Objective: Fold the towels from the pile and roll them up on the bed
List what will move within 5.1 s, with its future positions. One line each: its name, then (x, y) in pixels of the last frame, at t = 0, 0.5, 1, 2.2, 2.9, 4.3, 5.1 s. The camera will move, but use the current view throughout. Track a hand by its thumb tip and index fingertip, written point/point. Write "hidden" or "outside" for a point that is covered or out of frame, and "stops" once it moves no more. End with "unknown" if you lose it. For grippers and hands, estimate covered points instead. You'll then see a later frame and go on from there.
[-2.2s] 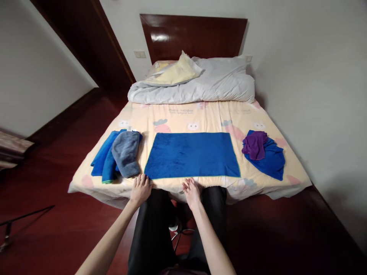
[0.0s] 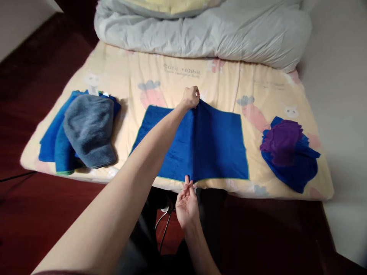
blue towel with green trim: (193, 143) (194, 157) (238, 133) (151, 261) (175, 132) (181, 151) (184, 148)
left hand: (201, 97)/(200, 95) (187, 55)/(181, 55) unknown
right hand: (189, 183)/(190, 180) (240, 215)/(232, 209) unknown

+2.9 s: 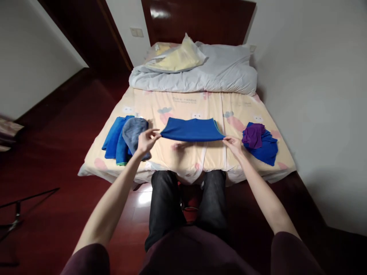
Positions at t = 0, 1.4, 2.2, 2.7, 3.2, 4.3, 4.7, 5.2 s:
blue towel with green trim: (192, 130) (192, 147) (191, 148) (192, 148) (191, 144) stops
left hand: (161, 135)/(159, 131) (172, 144)/(169, 145) (173, 129)/(171, 129) (174, 132)/(172, 131) (182, 131)/(179, 126) (178, 152)/(176, 144) (175, 159)/(173, 150) (169, 161)/(173, 157)
right hand: (222, 140)/(224, 140) (213, 147)/(217, 146) (212, 130)/(214, 131) (210, 133)/(212, 131) (201, 134)/(202, 128) (204, 153)/(207, 144) (207, 157)/(211, 148) (216, 161)/(213, 155)

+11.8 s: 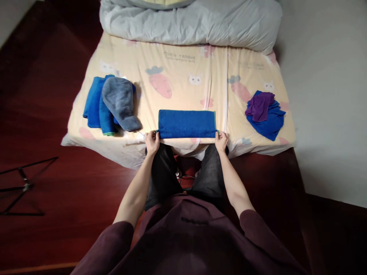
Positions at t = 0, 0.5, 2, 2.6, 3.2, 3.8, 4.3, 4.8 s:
left hand: (158, 133)/(158, 133) (159, 134)/(159, 130) (158, 138)/(163, 131) (157, 133)/(155, 130) (158, 133)/(156, 129) (167, 137)/(167, 128) (161, 135)/(163, 130) (157, 130)/(156, 129)

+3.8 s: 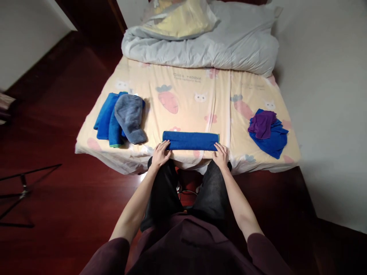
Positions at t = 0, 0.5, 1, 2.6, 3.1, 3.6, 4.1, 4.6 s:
blue towel with green trim: (191, 141) (191, 142) (189, 146) (193, 147) (193, 145) (208, 145) (181, 127) (135, 110)
left hand: (171, 151)/(171, 142) (165, 148)/(167, 143) (162, 143)/(161, 142) unknown
right hand: (215, 152)/(214, 145) (218, 150)/(216, 145) (219, 146)/(218, 147) (217, 143)/(219, 147) (214, 142)/(223, 134) (193, 132)/(196, 124) (153, 108)/(170, 106) (83, 84)/(109, 87)

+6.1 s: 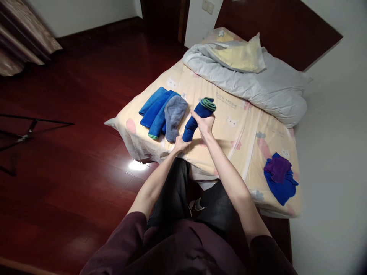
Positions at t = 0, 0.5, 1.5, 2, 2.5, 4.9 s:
blue towel with green trim: (195, 120) (188, 122) hidden hidden (185, 121) (185, 121)
purple towel: (278, 168) (278, 168) (278, 168) (278, 167) (280, 173) (90, 212)
right hand: (191, 109)/(196, 110) (190, 117)/(208, 106) (271, 187)/(278, 187) (281, 181)/(280, 179) (290, 182)/(286, 179) (204, 213)/(201, 215)

